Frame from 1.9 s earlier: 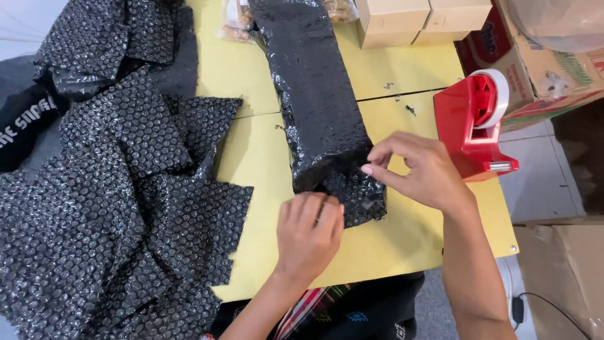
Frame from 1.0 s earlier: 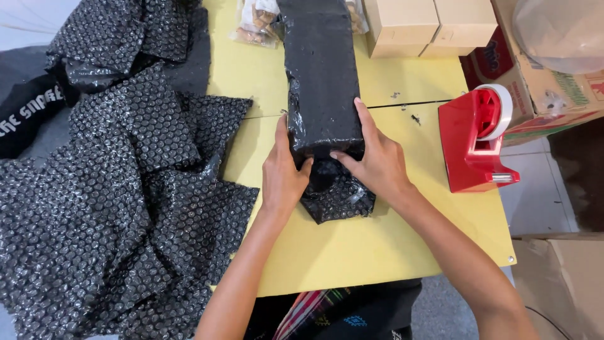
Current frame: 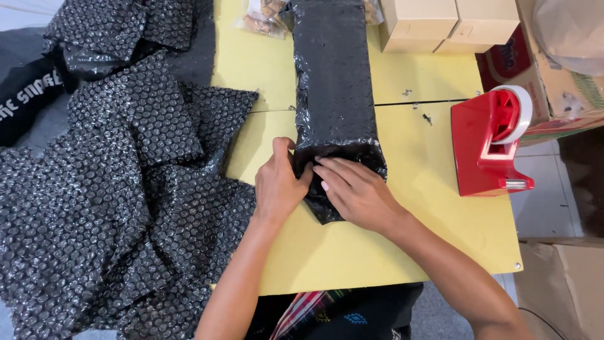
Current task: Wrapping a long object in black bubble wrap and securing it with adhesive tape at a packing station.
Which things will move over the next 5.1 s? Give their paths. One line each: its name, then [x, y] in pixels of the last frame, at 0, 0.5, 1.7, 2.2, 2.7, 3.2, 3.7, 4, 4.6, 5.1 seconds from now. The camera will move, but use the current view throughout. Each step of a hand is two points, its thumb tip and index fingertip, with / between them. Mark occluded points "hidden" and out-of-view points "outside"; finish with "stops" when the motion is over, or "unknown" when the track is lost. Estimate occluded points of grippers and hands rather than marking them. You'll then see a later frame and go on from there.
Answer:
left hand: [307, 168]/[291, 148] [296, 174]/[296, 140] [328, 173]/[326, 179] [322, 170]/[325, 180] [325, 172]/[340, 172] [363, 188]/[348, 166] [334, 174]/[348, 166] [283, 166]/[306, 162] [325, 166]/[319, 163] [331, 162]/[328, 176]
right hand: [322, 183]/[314, 170] [309, 208]/[319, 176] [341, 147]/[345, 129] [330, 151]/[345, 131] [394, 147]/[392, 131] [362, 161]/[379, 141] [352, 154]/[353, 129] [355, 156]/[353, 130] [356, 153]/[357, 141] [355, 155]/[353, 139]

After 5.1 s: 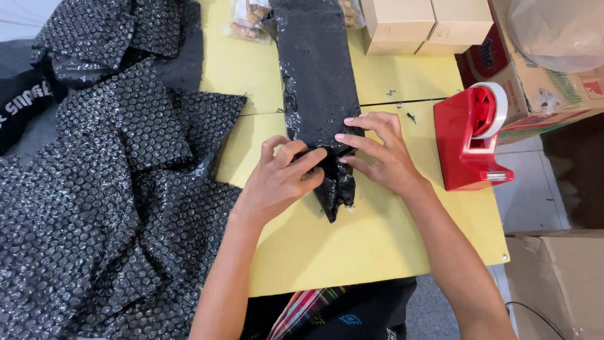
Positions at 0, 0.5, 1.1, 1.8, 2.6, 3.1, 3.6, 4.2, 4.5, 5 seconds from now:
long package in black bubble wrap: [318, 80] [316, 85] [315, 83] [309, 80] [310, 64] [311, 63] [311, 56] [316, 55] stops
left hand: [316, 161]/[313, 175] [323, 153]/[323, 164] [314, 164]/[323, 161] [302, 161]/[309, 159] [319, 158]/[311, 158] [328, 154]/[317, 159] [330, 159]/[321, 158] [336, 163]/[324, 161] stops
right hand: [340, 154]/[337, 138] [338, 153]/[336, 139] [347, 151]/[335, 153] [339, 160]/[345, 140] [336, 156]/[343, 148] [336, 155]/[350, 142] [342, 158]/[349, 143] [346, 160]/[351, 145] stops

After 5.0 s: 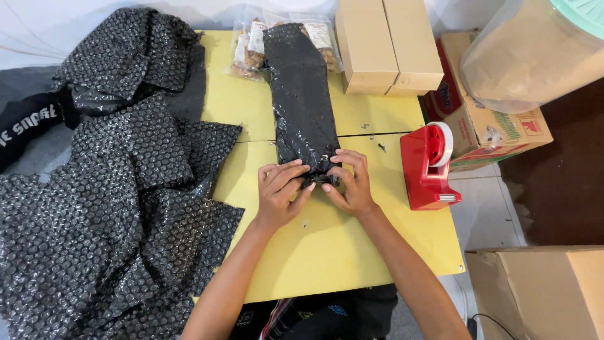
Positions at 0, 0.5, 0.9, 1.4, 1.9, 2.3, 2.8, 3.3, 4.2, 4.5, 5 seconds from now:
left hand: [313, 182]/[305, 185] [314, 181]/[305, 185] [315, 183]/[304, 184] [310, 181]/[305, 181] [308, 175]/[303, 178] [316, 183]/[303, 170] [304, 167]/[299, 172] [310, 168]/[301, 170] [314, 175]/[310, 177] [315, 170]/[311, 173] [313, 164]/[311, 148]
right hand: [324, 185]/[329, 173] [324, 186]/[328, 172] [326, 185]/[328, 172] [325, 182]/[329, 172] [325, 166]/[329, 166] [330, 164]/[338, 170] [329, 164]/[335, 171] [330, 164]/[336, 169] [327, 176]/[329, 171] [331, 168]/[332, 165] [330, 164]/[342, 144]

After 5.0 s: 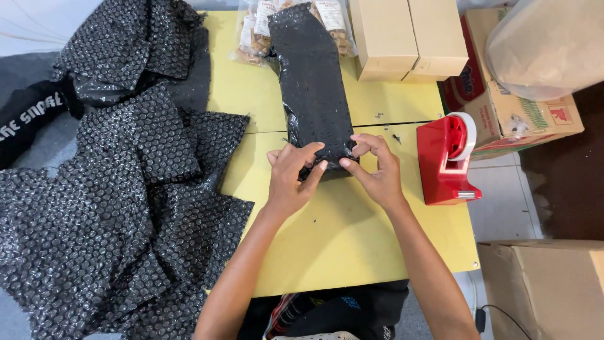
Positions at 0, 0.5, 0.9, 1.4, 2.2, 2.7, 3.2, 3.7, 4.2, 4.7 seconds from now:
left hand: [325, 161]/[324, 145] [325, 162]/[325, 160] [324, 161]/[323, 161] [324, 160]/[322, 161] [323, 160]/[325, 156] [320, 159]/[317, 154] [320, 153]/[320, 155] [318, 144]/[319, 144] [330, 169]/[311, 170] [327, 165]/[317, 170]
right hand: [343, 160]/[357, 139] [351, 141]/[350, 142] [365, 140]/[359, 140] [352, 154]/[348, 147] [337, 167]/[340, 154] [347, 154]/[349, 154] [352, 149]/[351, 150] [352, 136]/[358, 146] [344, 139]/[354, 140] [351, 146]/[350, 139]

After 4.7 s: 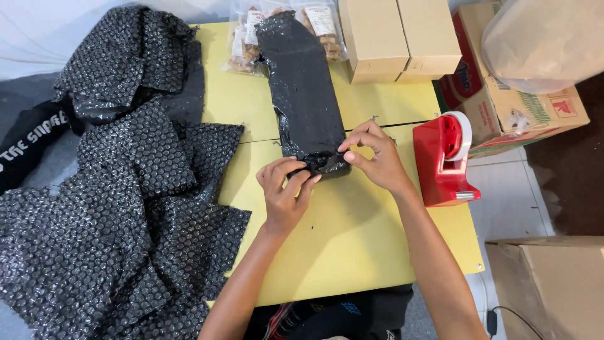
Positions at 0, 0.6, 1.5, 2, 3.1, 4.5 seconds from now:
left hand: [319, 174]/[308, 179] [311, 169]/[303, 174] [301, 154]/[306, 151] [308, 160]/[297, 159] [295, 160]/[317, 154] [297, 163]/[319, 159]
right hand: [342, 153]/[341, 146] [332, 162]/[340, 152] [332, 154]/[343, 140] [332, 149]/[337, 150] [341, 151]/[334, 142] [334, 153]/[340, 140]

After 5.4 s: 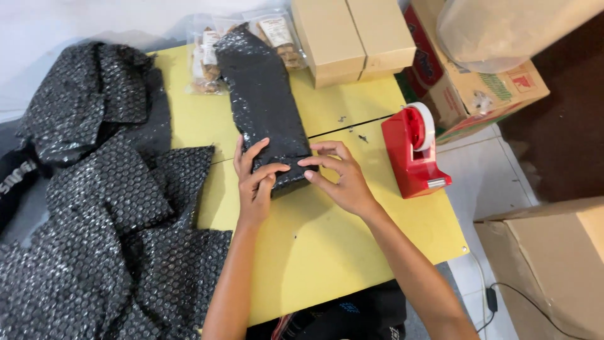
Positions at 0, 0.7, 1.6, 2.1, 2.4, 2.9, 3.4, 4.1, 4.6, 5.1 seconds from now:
strip of clear tape: hidden [442, 168] [443, 188] [441, 189] [442, 189] [388, 178] [310, 152] [317, 138] [308, 152] [296, 160]
right hand: [306, 175]/[302, 163] [446, 176]/[461, 161] [443, 187]/[442, 190] [434, 193]/[436, 192] [436, 192]/[438, 190] [389, 182]/[388, 172] [305, 158]/[314, 131] [314, 142]/[322, 127] [310, 156]/[311, 157] [298, 159]/[301, 158]

